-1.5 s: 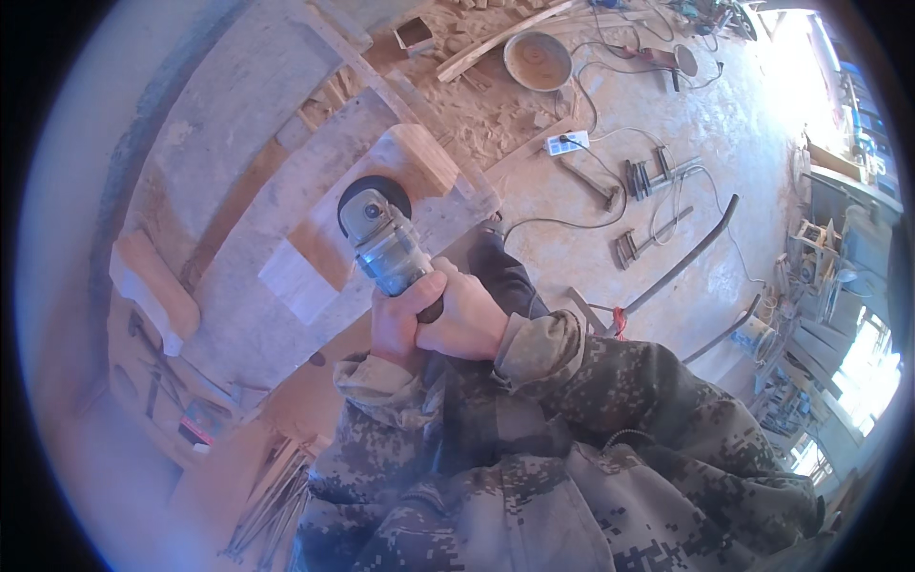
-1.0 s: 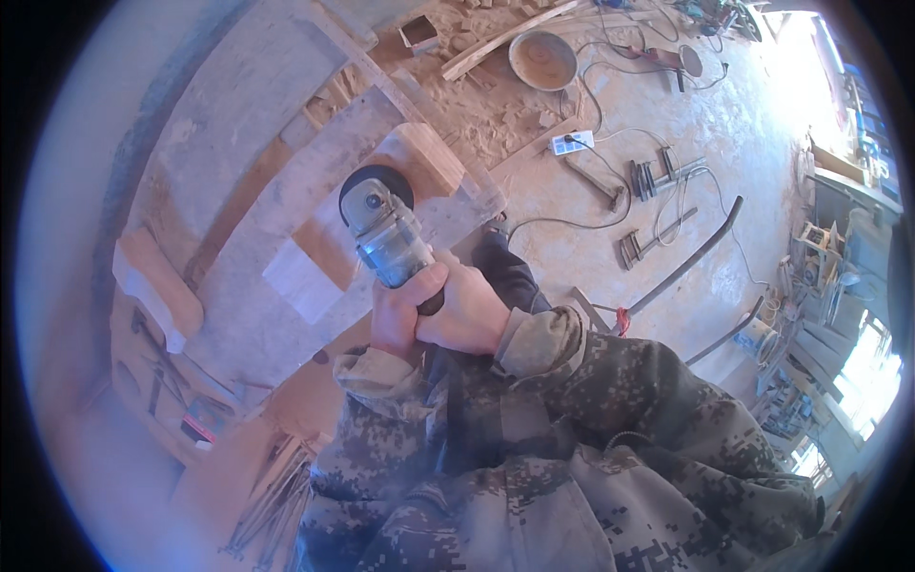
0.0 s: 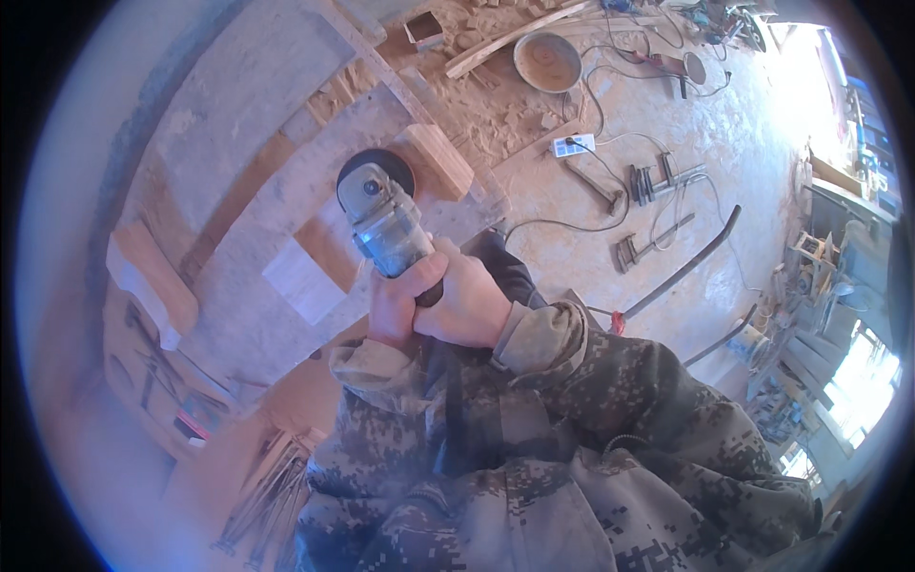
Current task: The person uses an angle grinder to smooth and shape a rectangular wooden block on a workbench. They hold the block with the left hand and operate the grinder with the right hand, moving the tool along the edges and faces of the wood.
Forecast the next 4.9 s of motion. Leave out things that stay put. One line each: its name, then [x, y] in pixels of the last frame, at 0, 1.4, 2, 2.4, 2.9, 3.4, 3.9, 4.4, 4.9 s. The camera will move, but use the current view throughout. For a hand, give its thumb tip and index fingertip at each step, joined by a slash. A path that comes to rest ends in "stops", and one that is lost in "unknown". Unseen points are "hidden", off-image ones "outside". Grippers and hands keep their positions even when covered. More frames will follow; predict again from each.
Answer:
angle grinder: [387, 226] [390, 235] [596, 215] [713, 221] [721, 218] [698, 243] [622, 279] [385, 269] [396, 284]
carved wooden block: [352, 229] [352, 229] [352, 229] [365, 199] [349, 211] [361, 232] [342, 243] stops
left hand: [434, 257]/[429, 236] [430, 264]/[429, 242] [416, 286]/[431, 276] [332, 164]/[351, 170] [348, 200]/[340, 199] [356, 275]/[327, 217] [471, 303]/[426, 267] [429, 301]/[430, 282] [439, 309]/[439, 294]
right hand: [412, 310]/[421, 247] [413, 315]/[418, 259] [579, 287]/[575, 252] [698, 257]/[687, 247] [709, 246]/[694, 241] [688, 277]/[675, 268] [599, 344]/[597, 318] [429, 346]/[422, 301] [434, 361]/[427, 321]

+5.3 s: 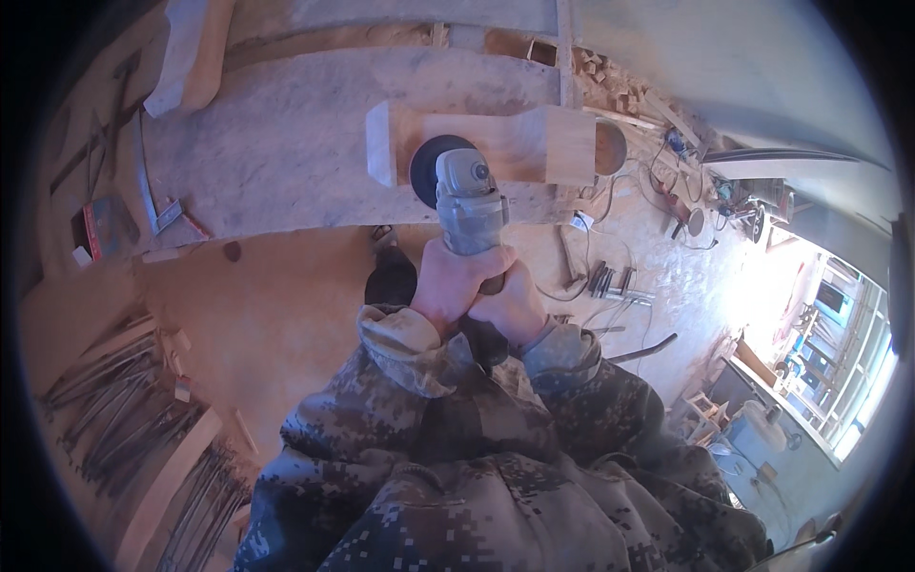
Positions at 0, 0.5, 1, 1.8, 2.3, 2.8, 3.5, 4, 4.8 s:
angle grinder: [469, 213] [468, 212] [468, 207] [501, 210] [461, 195] [504, 198] [474, 180] [468, 164] [480, 158]
left hand: [509, 253]/[503, 247] [507, 248]/[501, 243] [509, 248]/[500, 244] [533, 251]/[528, 244] [504, 232]/[496, 227] [535, 239]/[529, 230] [517, 217]/[511, 210] [514, 205]/[505, 196] [522, 205]/[513, 196]
right hand: [461, 304]/[464, 256] [463, 301]/[462, 257] [465, 302]/[466, 254] [485, 297]/[488, 265] [460, 289]/[456, 242] [483, 283]/[489, 249] [470, 272]/[470, 232] [467, 262]/[466, 216] [474, 256]/[473, 210]

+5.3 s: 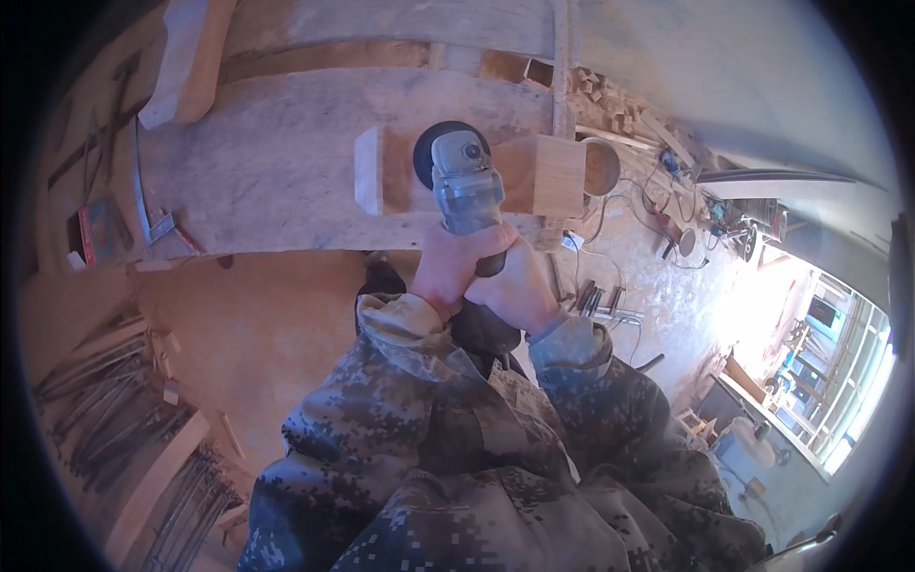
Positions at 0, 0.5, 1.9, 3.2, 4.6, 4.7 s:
angle grinder: [467, 193] [454, 175] [458, 170] [454, 189] [452, 242] [456, 243]
left hand: [509, 231]/[503, 226] [498, 216]/[488, 210] [491, 213]/[490, 213] [493, 231]/[486, 227] [493, 281]/[485, 273] [495, 281]/[488, 273]
right hand: [465, 286]/[466, 244] [447, 274]/[451, 224] [452, 271]/[454, 226] [447, 288]/[451, 245] [443, 332]/[449, 288] [447, 333]/[451, 291]

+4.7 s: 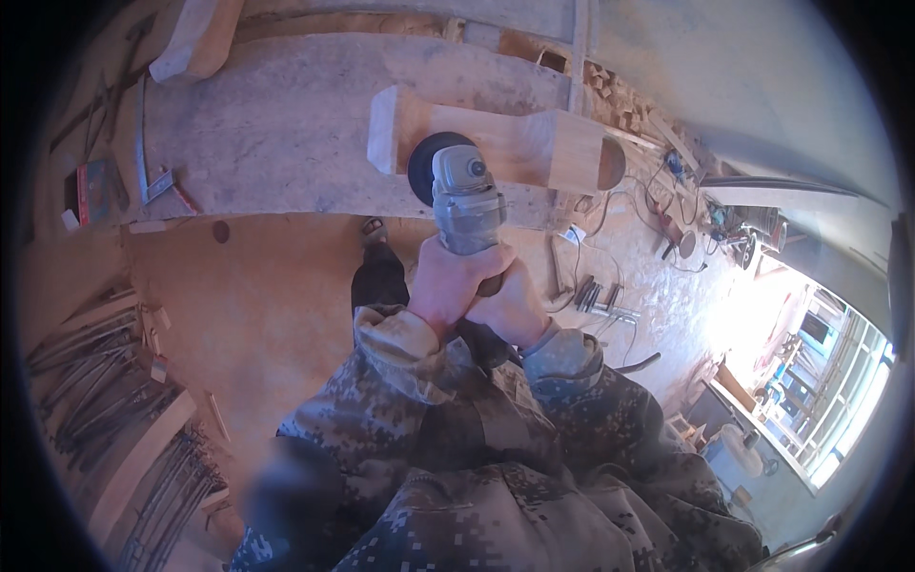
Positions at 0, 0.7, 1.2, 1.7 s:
angle grinder: [467, 210] [472, 207] [487, 223] [473, 222]
left hand: [507, 250]/[498, 242] [516, 252]/[511, 243] [522, 263]/[516, 255] [515, 265]/[507, 256]

